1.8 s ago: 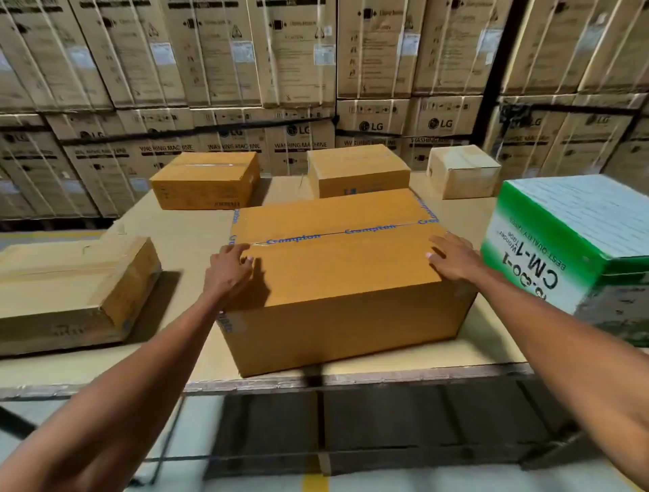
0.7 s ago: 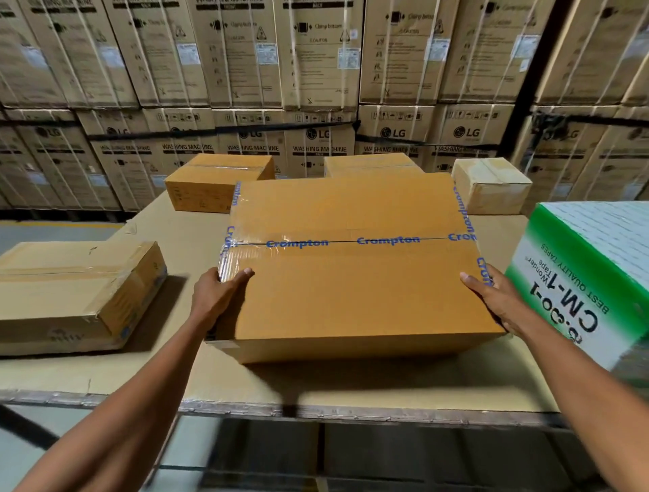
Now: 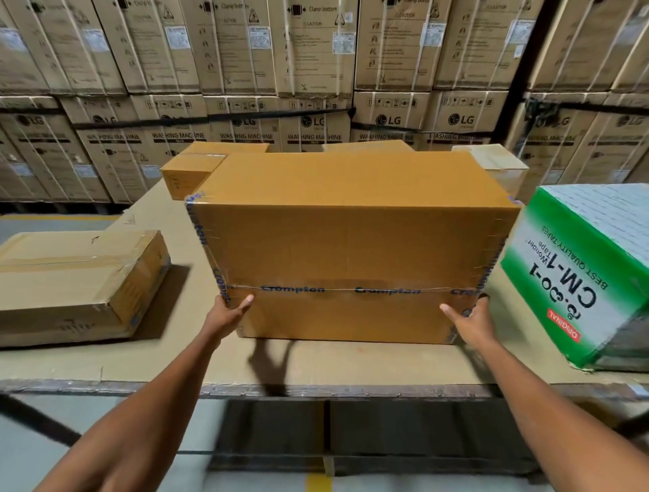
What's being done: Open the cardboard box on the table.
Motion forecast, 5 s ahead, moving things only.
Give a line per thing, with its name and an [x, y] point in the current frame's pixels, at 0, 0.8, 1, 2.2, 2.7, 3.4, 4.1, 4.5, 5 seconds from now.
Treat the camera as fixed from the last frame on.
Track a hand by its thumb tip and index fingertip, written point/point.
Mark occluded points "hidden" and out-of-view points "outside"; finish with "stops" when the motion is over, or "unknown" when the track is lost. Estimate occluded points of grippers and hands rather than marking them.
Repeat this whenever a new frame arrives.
large brown Crompton cardboard box: [351, 243] [345, 242] [347, 243] [343, 275] [343, 299] [342, 306] [342, 312] stops
left hand: [251, 294]/[236, 296] [220, 178]/[204, 185] [215, 186]/[204, 192] [215, 355]/[193, 316] [219, 372]/[212, 361] [204, 318]/[192, 298] [201, 320]/[192, 300] [202, 322]/[191, 302] [215, 312]/[193, 285]
right hand: [442, 307]/[469, 303] [474, 183]/[502, 185] [479, 189]/[501, 194] [481, 328]/[500, 322] [457, 369]/[467, 367] [478, 313]/[500, 294] [480, 318]/[501, 300] [481, 319]/[504, 302] [479, 308]/[497, 294]

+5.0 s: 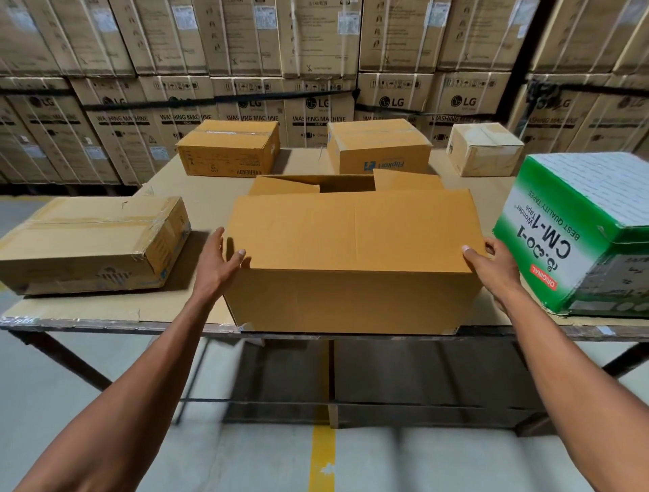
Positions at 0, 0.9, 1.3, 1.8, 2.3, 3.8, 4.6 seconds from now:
large brown Crompton cardboard box: [351, 254] [342, 249] [351, 269] [350, 268] [353, 272] [355, 283] [349, 285]
left hand: [244, 249]/[224, 229] [173, 255]/[207, 263] [227, 297]/[231, 287] [283, 289]/[273, 276] [351, 239]/[341, 243] [256, 242]/[234, 221] [258, 240]/[234, 225]
right hand: [464, 247]/[481, 238] [510, 265]/[496, 268] [488, 298]/[480, 285] [390, 296]/[389, 276] [355, 287]/[358, 267] [341, 259]/[350, 257] [419, 195]/[437, 174]

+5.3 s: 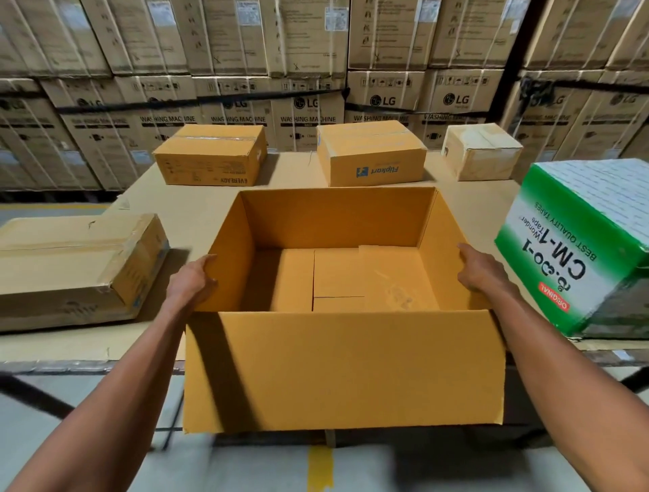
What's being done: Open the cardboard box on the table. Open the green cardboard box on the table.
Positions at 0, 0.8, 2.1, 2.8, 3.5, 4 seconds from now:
large brown Crompton cardboard box: [343, 304] [341, 307] [397, 283] stops
green and white cardboard box: [582, 243] [582, 243] [582, 243] [620, 250] [604, 225] [580, 220]
left hand: [214, 277]/[212, 253] [245, 264]/[234, 241] outside [635, 204]/[611, 197] [632, 217]/[603, 193] [642, 251]/[595, 227]
right hand: [467, 273]/[461, 243] [455, 269]/[456, 262] outside outside outside outside

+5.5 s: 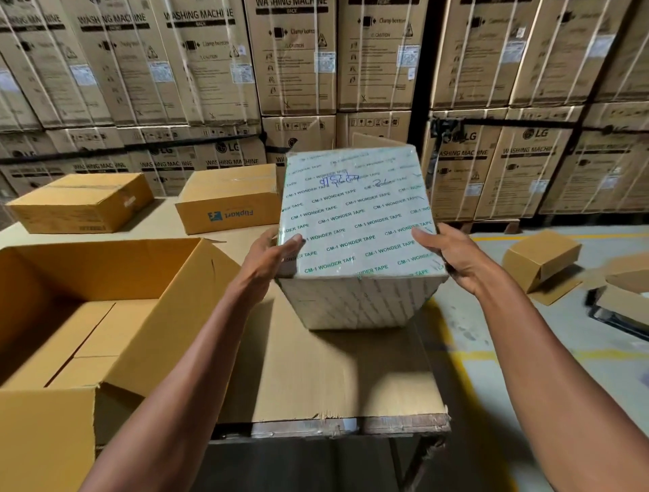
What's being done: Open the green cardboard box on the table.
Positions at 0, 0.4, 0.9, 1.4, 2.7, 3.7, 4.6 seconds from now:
green and white cardboard box: [359, 235] [359, 269] [359, 287] [359, 285] [353, 289] [352, 293] [354, 296]
left hand: [300, 243]/[297, 236] [315, 322]/[290, 290] [330, 348]/[301, 314] [389, 279]/[384, 257] [301, 284]/[296, 250] [284, 285]/[283, 252] [287, 288]/[288, 259]
right hand: [410, 235]/[411, 231] [411, 318]/[424, 291] [408, 341]/[418, 325] [394, 293]/[387, 275] [387, 294]/[389, 276] [322, 247]/[349, 220] [418, 279]/[416, 273]

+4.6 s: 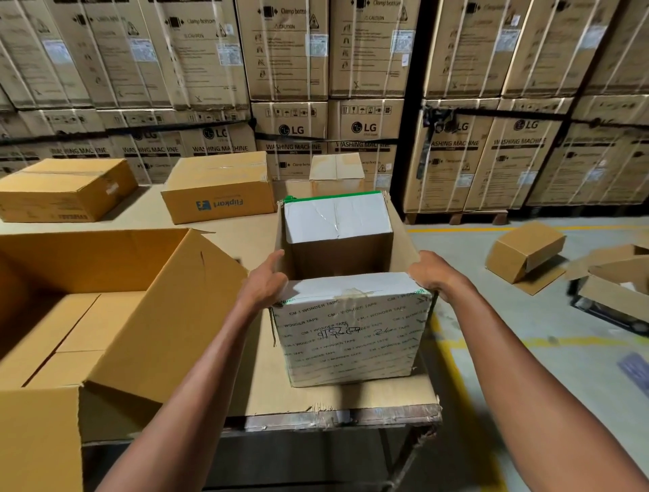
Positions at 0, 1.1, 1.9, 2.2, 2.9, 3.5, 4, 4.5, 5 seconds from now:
green and white cardboard box: [349, 289] [349, 291] [351, 290] [350, 290] [345, 289] [346, 288] [353, 303] [356, 308] [330, 292]
left hand: [280, 282]/[281, 251] [299, 202]/[317, 205] [323, 330]/[313, 291] [324, 322]/[307, 297] [325, 323]/[308, 286] [317, 317]/[293, 276] [318, 320]/[296, 280] [317, 320]/[290, 272] [303, 283]/[284, 260]
right hand: [414, 272]/[411, 266] [421, 258]/[409, 273] [416, 248]/[409, 266] [413, 245]/[412, 260] [346, 256]/[352, 255] [335, 227]/[339, 189] [347, 212]/[344, 196] [334, 214]/[340, 184] [388, 238]/[389, 225]

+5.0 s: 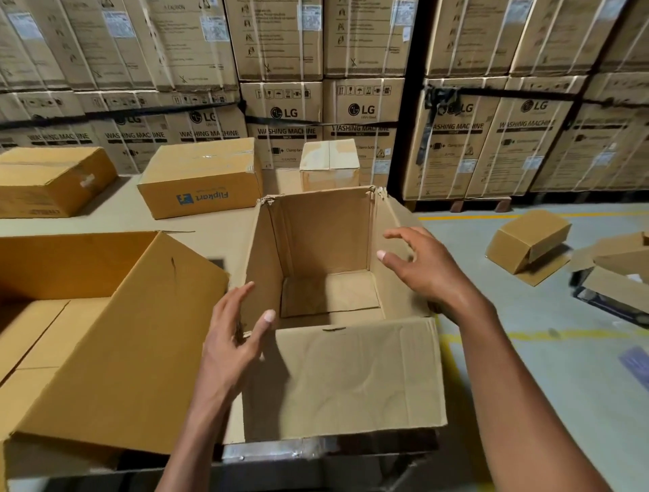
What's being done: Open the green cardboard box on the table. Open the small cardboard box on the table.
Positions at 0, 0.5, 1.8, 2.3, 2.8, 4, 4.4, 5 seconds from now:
small pale cardboard box: [330, 164] [330, 164] [330, 164] [330, 164] [330, 164] [335, 161] [327, 153] [329, 150]
left hand: [273, 313]/[254, 279] [460, 355]/[445, 324] [518, 229]/[515, 227] [451, 169]/[443, 166] [373, 139]/[371, 141] [335, 157]/[325, 163] [341, 162]/[331, 158] [345, 155]/[331, 160]
right hand: [379, 251]/[381, 234] [497, 347]/[499, 308] [526, 240]/[523, 230] [464, 171]/[459, 170] [391, 138]/[387, 140] [333, 139]/[327, 144] [339, 145]/[330, 135] [342, 134]/[332, 135]

